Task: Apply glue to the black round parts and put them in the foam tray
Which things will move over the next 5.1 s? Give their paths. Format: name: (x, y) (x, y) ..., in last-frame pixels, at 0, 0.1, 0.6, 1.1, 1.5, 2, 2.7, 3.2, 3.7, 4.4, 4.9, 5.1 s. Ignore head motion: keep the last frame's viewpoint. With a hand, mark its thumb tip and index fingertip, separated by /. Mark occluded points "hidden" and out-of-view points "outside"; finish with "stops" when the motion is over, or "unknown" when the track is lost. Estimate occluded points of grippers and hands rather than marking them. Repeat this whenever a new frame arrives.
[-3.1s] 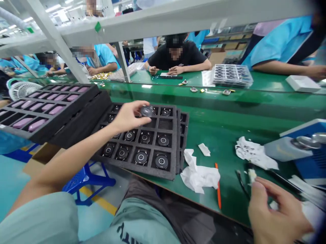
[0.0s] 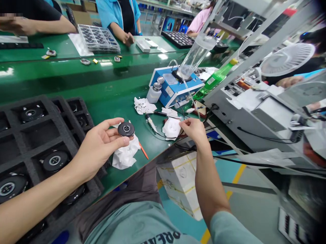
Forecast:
black round watch part: (126, 129) (126, 129) (127, 128) (130, 133) (132, 137) (131, 143) (128, 138) (129, 137) (129, 142) (131, 141) stops
large stained white tissue: (172, 127) (174, 127) (173, 124) (163, 120) (145, 121) (138, 133) (150, 140) (150, 133) (137, 133) (144, 139) (151, 125) (154, 124)
left hand: (134, 138)/(126, 121) (134, 139)/(126, 121) (136, 139)/(126, 120) (137, 145)/(129, 125) (139, 149)/(132, 129) (137, 154)/(138, 136) (134, 149)/(129, 130) (137, 149)/(130, 129) (138, 152)/(135, 134) (142, 154)/(141, 142) (138, 150)/(135, 134) (137, 150)/(134, 132)
right hand: (181, 124)/(183, 126) (184, 121)/(184, 124) (180, 118)/(180, 117) (171, 116)/(171, 116) (150, 122)/(143, 116) (143, 140)/(130, 144) (148, 128)/(143, 129) (152, 122)/(147, 122) (139, 136)/(132, 137) (147, 138)/(143, 142) (154, 113)/(152, 115) (154, 116)/(152, 115)

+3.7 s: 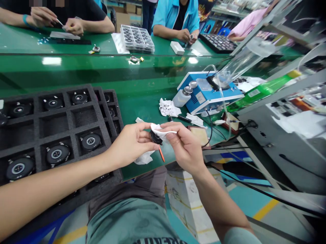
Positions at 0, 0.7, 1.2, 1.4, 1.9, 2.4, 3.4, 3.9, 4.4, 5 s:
black round watch part: (156, 138) (157, 138) (158, 137) (159, 136) (160, 135) (161, 136) (150, 135) (148, 130) (149, 133) (154, 132)
large stained white tissue: (160, 131) (167, 139) (177, 126) (181, 126) (174, 128) (172, 127) (157, 128) (158, 127) (152, 121) (158, 119)
left hand: (164, 149)/(162, 131) (170, 152)/(168, 140) (163, 147)/(160, 131) (164, 147)/(159, 129) (166, 147)/(160, 127) (168, 146)/(162, 128) (159, 145)/(154, 128) (158, 142)/(151, 124) (159, 144)/(157, 129) (159, 145)/(155, 125)
right hand: (168, 134)/(160, 133) (177, 137)/(172, 141) (188, 114)/(182, 116) (186, 117)/(181, 115) (182, 124)/(179, 123) (176, 131)/(174, 129) (161, 136)/(155, 138) (161, 137)/(157, 138) (158, 130)/(155, 130) (167, 125)/(163, 126)

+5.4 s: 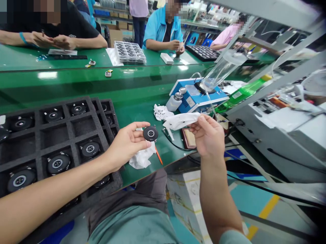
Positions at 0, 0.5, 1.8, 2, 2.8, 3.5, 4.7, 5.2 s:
black round watch part: (150, 134) (138, 118) (141, 125) (143, 126) (148, 131) (147, 141) (148, 129) (151, 133)
large stained white tissue: (181, 121) (198, 132) stops
small folded white wipe: hidden hidden (177, 97) (161, 123) (150, 126) (144, 134) (154, 135) (158, 137)
left hand: (155, 145)/(150, 126) (146, 127)/(135, 114) (150, 134)/(140, 118) (149, 137)/(142, 120) (154, 142)/(147, 124) (153, 148)/(153, 136) (155, 141)/(147, 122) (158, 144)/(149, 126)
right hand: (199, 116)/(198, 116) (198, 132)/(198, 127) (179, 95)/(179, 95) (159, 121)/(160, 122) (150, 123)/(148, 126) (145, 133)/(144, 136) (157, 133)/(156, 136) (161, 135)/(161, 138)

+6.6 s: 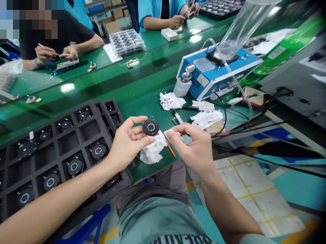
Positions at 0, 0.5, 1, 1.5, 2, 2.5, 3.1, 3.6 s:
black round watch part: (151, 127) (151, 128) (153, 131) (153, 130) (156, 134) (155, 140) (154, 137) (55, 155)
small folded white wipe: (168, 133) (156, 134) (168, 124) (161, 136) (173, 123) (153, 132) (174, 130) (167, 139)
left hand: (160, 141)/(147, 121) (161, 142)/(149, 123) (160, 143)/(151, 125) (159, 143)/(151, 124) (163, 147)/(155, 128) (163, 152)/(158, 133) (163, 149)/(154, 128) (69, 167)/(58, 145)
right hand: (169, 134)/(170, 139) (157, 131)/(155, 134) (169, 121)/(169, 124) (162, 133)/(162, 135) (173, 121)/(173, 124) (153, 130)/(152, 132) (175, 128)/(174, 130) (164, 138)/(165, 138)

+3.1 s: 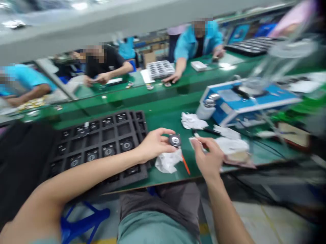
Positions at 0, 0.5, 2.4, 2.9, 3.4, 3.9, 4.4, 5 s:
black round watch part: (175, 141) (106, 135) (127, 127) stops
black round watch part: hidden hidden hidden (136, 113) (175, 134) (175, 137) (175, 136) (174, 135)
large stained white tissue: (232, 146) (232, 146) (232, 146) (228, 138) (224, 141) (187, 131) (185, 129) (186, 132)
small folded white wipe: (193, 142) (184, 149) (172, 132) (172, 132) hidden hidden hidden hidden
left hand: (180, 152)/(176, 135) (114, 144)/(109, 130) unknown
right hand: (194, 139)/(193, 141) (182, 147)/(183, 148) (255, 143)/(249, 145) (244, 137)/(243, 140) (241, 143)/(244, 147) (200, 131)/(202, 130) (193, 133)/(192, 131) (184, 143)/(182, 137)

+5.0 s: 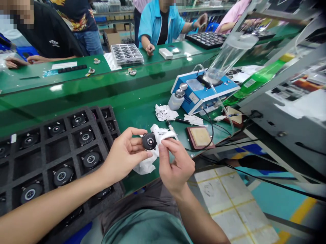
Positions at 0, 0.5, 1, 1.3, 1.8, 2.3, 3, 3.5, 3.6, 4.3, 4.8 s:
black round watch part: (149, 141) (147, 144) (147, 148) (151, 150) (152, 148) (152, 146) (151, 147) (145, 135) (145, 136) (129, 125) (132, 127)
large stained white tissue: (162, 136) (157, 137) (153, 138) (151, 141) (152, 141) (168, 136) (158, 140) (193, 130) (194, 137) stops
small folded white wipe: hidden hidden hidden hidden hidden hidden hidden hidden hidden (143, 137) (190, 92)
left hand: (157, 154)/(146, 135) (156, 158)/(145, 141) (155, 160)/(148, 142) (157, 161)/(150, 147) (159, 156)/(155, 147) (158, 157)/(151, 140) (158, 158)/(148, 139) (152, 146)/(141, 130) (153, 146)/(141, 130) (139, 132)/(124, 121) (142, 135)/(128, 122)
right hand: (161, 148)/(159, 143) (155, 150)/(151, 147) (156, 150)/(153, 148) (160, 147)/(157, 147) (164, 144)/(163, 144) (179, 132)/(177, 133) (169, 146)/(164, 145) (205, 125)/(203, 128) (216, 127)/(217, 130) (140, 133)/(146, 135) (189, 88)/(187, 87)

